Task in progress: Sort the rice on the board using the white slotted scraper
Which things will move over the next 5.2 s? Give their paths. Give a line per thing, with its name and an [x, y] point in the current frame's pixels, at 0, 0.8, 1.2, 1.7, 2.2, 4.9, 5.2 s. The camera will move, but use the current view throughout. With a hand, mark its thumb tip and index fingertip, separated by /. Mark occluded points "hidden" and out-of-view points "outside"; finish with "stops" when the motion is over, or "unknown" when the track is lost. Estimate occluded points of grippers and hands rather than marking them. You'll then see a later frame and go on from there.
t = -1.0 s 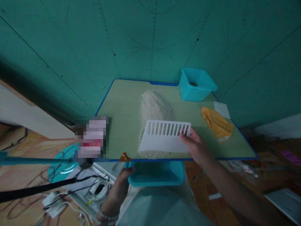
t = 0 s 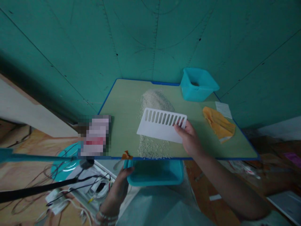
white slotted scraper: [162, 125] [161, 141] [163, 142] [156, 128] [155, 138] [204, 112] [198, 112]
turquoise plastic tub: [155, 172] [154, 171] [155, 172] [151, 172] [147, 171] hidden [153, 170]
pile of white rice: [156, 104] [157, 110] [157, 110] [156, 104] [156, 109] [156, 113] [156, 113]
left hand: [132, 166]/[135, 159] [132, 164]/[136, 157] [133, 165]/[137, 157] [131, 165]/[134, 159] [127, 164]/[129, 157] unknown
right hand: [174, 125]/[176, 122] [175, 138]/[174, 136] [178, 139]/[178, 136] [168, 127]/[168, 124] [168, 134]/[166, 130] [215, 115]/[218, 109] [207, 112]/[211, 108]

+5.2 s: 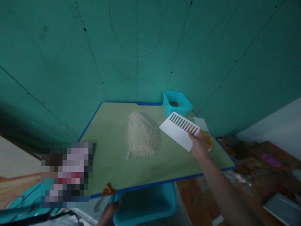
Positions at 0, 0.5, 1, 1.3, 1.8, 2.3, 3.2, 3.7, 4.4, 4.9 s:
white slotted scraper: [180, 131] [179, 140] [180, 156] [179, 164] [194, 160] [188, 174] [184, 160] [183, 172] [174, 164] [196, 163]
turquoise plastic tub: [144, 203] [147, 202] [153, 201] [153, 201] [155, 200] [154, 202] [153, 201] [152, 203] stops
left hand: [119, 198]/[115, 194] [119, 184]/[121, 185] [129, 196]/[131, 189] [129, 196]/[131, 189] [132, 196]/[132, 192] [131, 195]/[131, 192] [132, 197]/[133, 192] [130, 197]/[132, 186] [127, 198]/[129, 192] [130, 198]/[131, 191]
right hand: [187, 131]/[190, 126] [188, 142]/[190, 136] [191, 157]/[192, 150] [194, 165]/[193, 155] [206, 163]/[208, 155] [202, 175]/[202, 165] [196, 163]/[197, 154] [197, 172]/[197, 161] [187, 164]/[187, 155] [207, 166]/[208, 157]

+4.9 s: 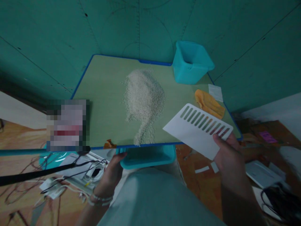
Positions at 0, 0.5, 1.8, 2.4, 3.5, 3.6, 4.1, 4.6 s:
white slotted scraper: [198, 131] [197, 135] [162, 114] [156, 127] [146, 125] [147, 126] [148, 127] [150, 129]
turquoise plastic tub: [147, 156] [149, 156] [141, 158] stops
pile of white rice: [144, 100] [144, 100] [141, 92] [144, 92] stops
left hand: [127, 152]/[129, 147] [128, 152]/[130, 148] [121, 155]/[122, 151] [123, 153]/[123, 151] [122, 153]/[123, 149] [122, 153]/[124, 150] [122, 155]/[125, 148] [122, 154]/[126, 148]
right hand: [211, 134]/[215, 125] [210, 137]/[213, 130] [176, 113]/[177, 109] [172, 123]/[171, 118] [162, 121]/[161, 117] [162, 122]/[161, 117] [164, 124]/[164, 119] [166, 126]/[165, 121]

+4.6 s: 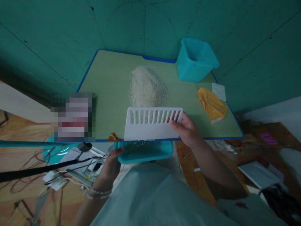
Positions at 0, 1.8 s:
white slotted scraper: [153, 124] [186, 107]
right hand: [170, 122]/[169, 117] [196, 109]/[199, 104]

